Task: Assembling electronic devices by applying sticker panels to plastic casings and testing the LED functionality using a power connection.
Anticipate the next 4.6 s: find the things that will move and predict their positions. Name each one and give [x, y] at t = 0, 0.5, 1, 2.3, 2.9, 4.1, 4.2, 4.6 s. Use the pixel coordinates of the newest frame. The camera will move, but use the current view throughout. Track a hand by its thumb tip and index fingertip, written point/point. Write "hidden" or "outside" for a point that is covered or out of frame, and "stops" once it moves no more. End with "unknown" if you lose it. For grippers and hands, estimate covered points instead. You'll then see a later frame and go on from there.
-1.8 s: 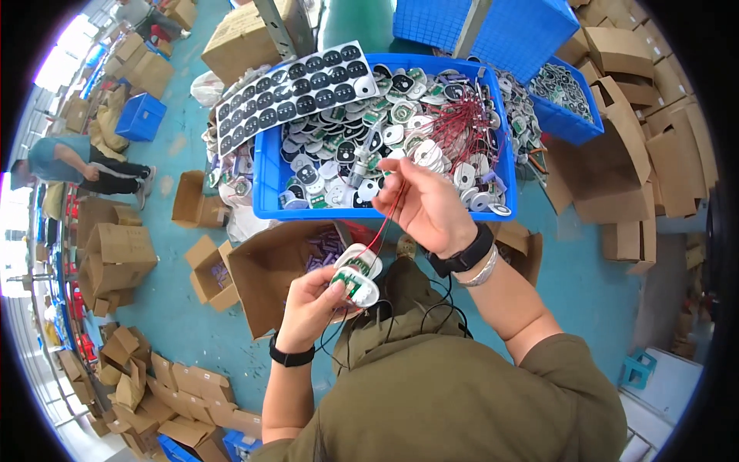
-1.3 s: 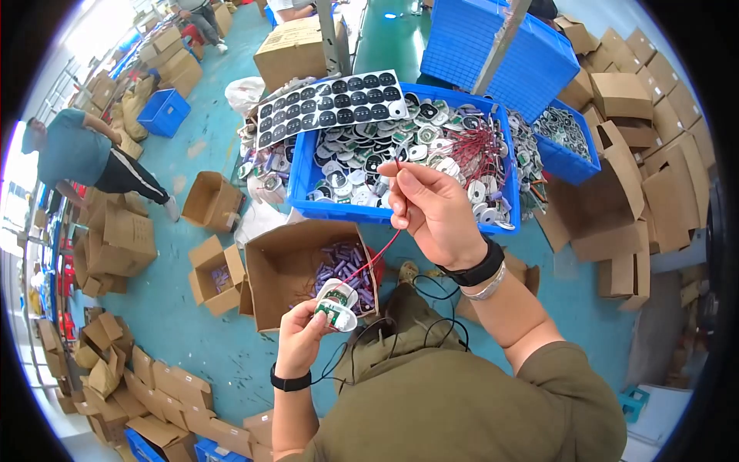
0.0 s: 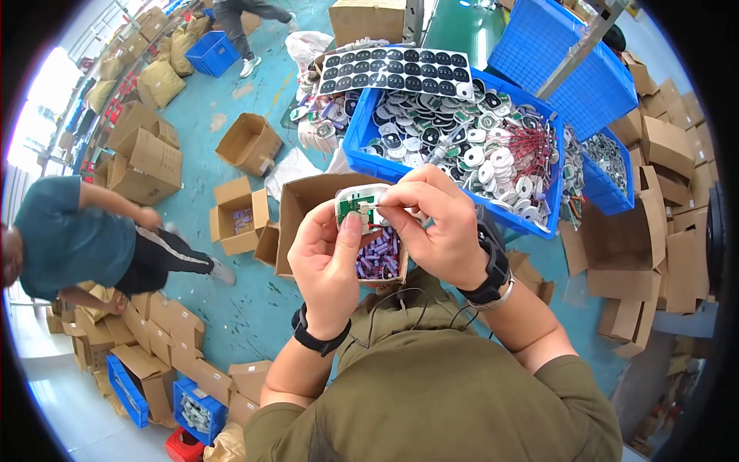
white casing with green circuit board: [363, 206] [365, 202] [372, 203] [328, 92] [451, 44] hidden hidden hidden
white LED module with red and black wires: hidden hidden hidden [488, 181] [500, 86] hidden hidden hidden
left hand: [347, 219]/[347, 200] [356, 217]/[349, 183] [371, 218]/[356, 187] [314, 95]/[316, 82] [444, 52]/[447, 53] [332, 244]/[328, 251] [332, 244]/[329, 252] [334, 203]/[340, 205]
right hand: [390, 209]/[391, 203] [389, 201]/[393, 195] [400, 203]/[402, 196] [499, 189]/[508, 168] [497, 85]/[497, 84] [409, 240]/[405, 239] [410, 241]/[407, 241] [405, 224]/[402, 223]

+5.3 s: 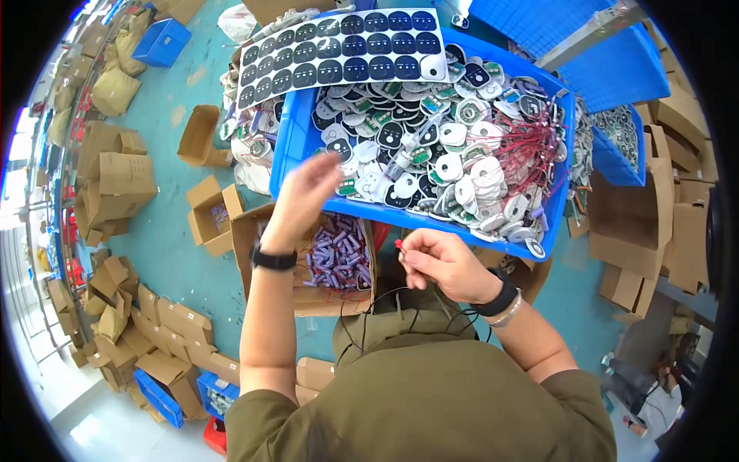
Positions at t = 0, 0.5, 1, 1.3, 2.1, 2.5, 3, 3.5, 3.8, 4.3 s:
white casing with black panel and circuit board: hidden hidden [377, 258] [348, 330] [319, 377] [322, 404] [340, 417] [326, 407] [323, 394] [325, 383]
left hand: [341, 189]/[339, 170] [327, 152]/[322, 150] [337, 280]/[359, 276] [336, 352]/[281, 325] [255, 386]/[331, 327] [299, 433]/[323, 353] [337, 450]/[341, 389] [297, 432]/[329, 356] [255, 399]/[329, 349] [254, 363]/[338, 355]
right hand: [406, 255]/[402, 258] [443, 217]/[438, 212] [427, 270]/[415, 259] [392, 347]/[384, 339] [373, 399]/[370, 397] [351, 402]/[336, 396] [358, 401]/[355, 400] [373, 408]/[373, 412] [370, 408]/[361, 421] [360, 422]/[365, 399]

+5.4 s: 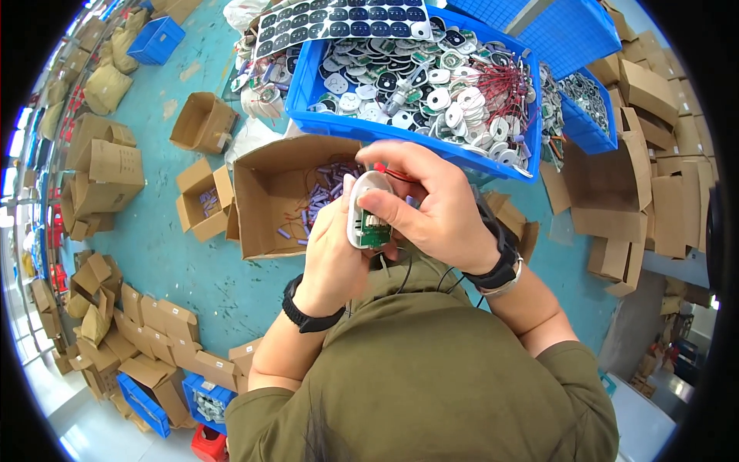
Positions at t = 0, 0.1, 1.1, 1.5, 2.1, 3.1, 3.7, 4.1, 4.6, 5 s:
purple battery with wire lead: hidden hidden hidden hidden hidden [421, 128] hidden hidden hidden [398, 239]
white casing with black panel and circuit board: [371, 211] [370, 214] [379, 187] [386, 181] [385, 179] [373, 113] [456, 124] [455, 160] [434, 221] [357, 185]
left hand: [341, 183]/[390, 184] [342, 181]/[386, 180] [360, 186]/[351, 146] [377, 199]/[360, 150] [384, 194]/[369, 153] [360, 113]/[355, 96] [435, 114]/[443, 108] [438, 147]/[448, 140] [419, 215]/[427, 202] [331, 187]/[340, 164]
right hand: [365, 203]/[375, 177] [367, 204]/[376, 178] [420, 190]/[419, 178] [423, 203]/[420, 189] [417, 203]/[412, 188] [479, 93]/[488, 97] [460, 122]/[451, 114] [467, 92]/[446, 92] [436, 141]/[418, 124] [437, 165]/[433, 156]

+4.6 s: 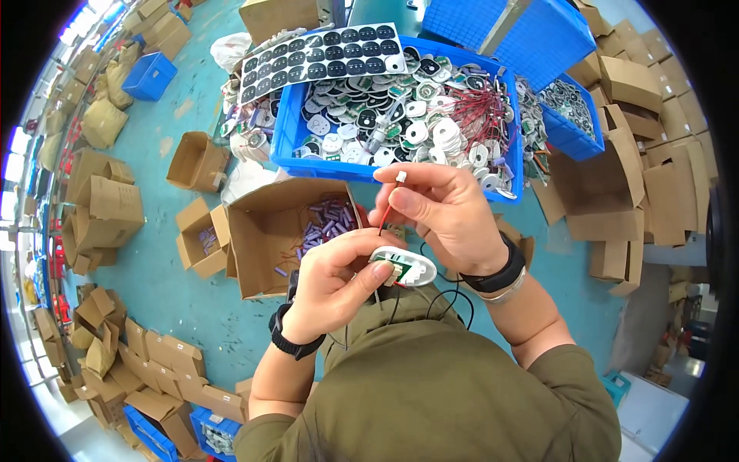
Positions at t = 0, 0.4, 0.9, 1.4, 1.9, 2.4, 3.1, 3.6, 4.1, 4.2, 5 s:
purple battery with wire lead: hidden [371, 285] [378, 280] hidden hidden hidden hidden [285, 119] [370, 33] [383, 24] [392, 27]
white casing with black panel and circuit board: [402, 267] [329, 239] [341, 233] [339, 236] [337, 225] [342, 208] [302, 86] [252, 74] [353, 9] [354, 3] outside
white LED module with red and black wires: hidden [387, 236] [359, 267] [361, 258] [363, 249] [365, 239] [360, 185] [414, 102] [431, 35] [433, 31] [426, 2]
left hand: [388, 263]/[395, 249] [305, 243]/[313, 220] [328, 243]/[319, 216] [331, 245]/[322, 220] [330, 230]/[322, 204] [340, 219]/[326, 192] [262, 93]/[272, 78] [222, 84]/[231, 75] [337, 6]/[343, 6] [336, 2]/[341, 0] outside
right hand: [396, 193]/[379, 178] [397, 217]/[392, 210] [374, 246]/[367, 225] [380, 231]/[367, 223] [367, 229]/[361, 211] [365, 209]/[360, 201] [359, 206]/[360, 156] [421, 125]/[424, 119] [438, 49]/[444, 36] [445, 45]/[448, 28] [432, 8]/outside

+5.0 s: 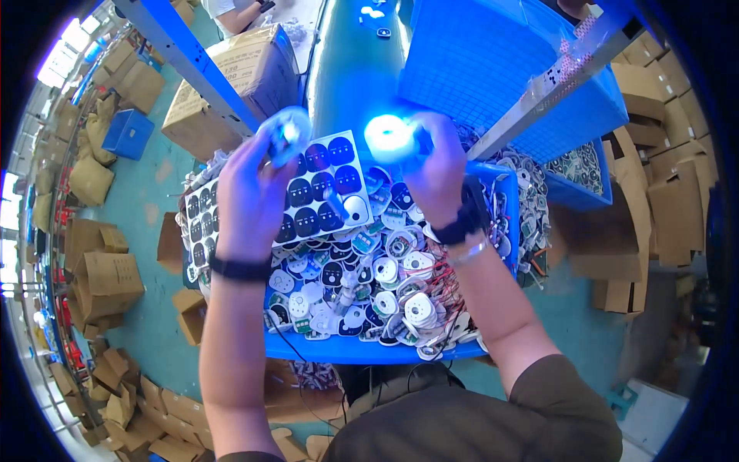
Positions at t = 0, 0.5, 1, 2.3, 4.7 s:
white casing with black panel and circuit board: [284, 135] [314, 115] hidden hidden hidden
left hand: [282, 150]/[280, 134] [282, 198]/[289, 195] [208, 370]/[212, 363] [256, 427]/[253, 424] [328, 235]/[336, 237]
right hand: [401, 141]/[413, 125] [378, 159]/[385, 149] [332, 391]/[324, 385] [284, 441]/[278, 429] [334, 229]/[332, 224]

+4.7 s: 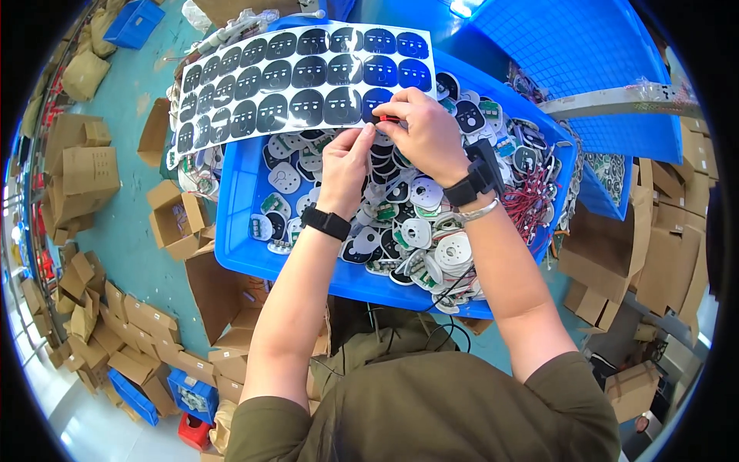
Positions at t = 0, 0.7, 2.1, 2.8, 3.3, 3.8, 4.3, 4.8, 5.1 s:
purple battery with wire lead: [388, 119] [387, 114] [383, 112] [471, 145] [357, 365] hidden hidden hidden hidden
white plastic casing with holes: hidden hidden hidden [369, 191] [290, 336] [262, 397] [254, 408] [226, 449] [240, 461]
black sticker panel: [376, 105] [378, 116] [374, 108] [436, 143] [327, 317] [256, 426] [255, 461] outside outside
left hand: [370, 129]/[378, 135] [370, 138]/[373, 143] [380, 120]/[382, 131] [346, 170]/[366, 166] [254, 329]/[255, 289] [256, 402]/[253, 384] [219, 396]/[236, 391] [192, 446]/[202, 430] [203, 458]/[220, 447]
right hand: [384, 122]/[382, 116] [388, 114]/[391, 108] [388, 112]/[389, 110] [455, 171]/[443, 155] [333, 374]/[347, 358] [264, 425]/[269, 430] [269, 456]/outside outside outside

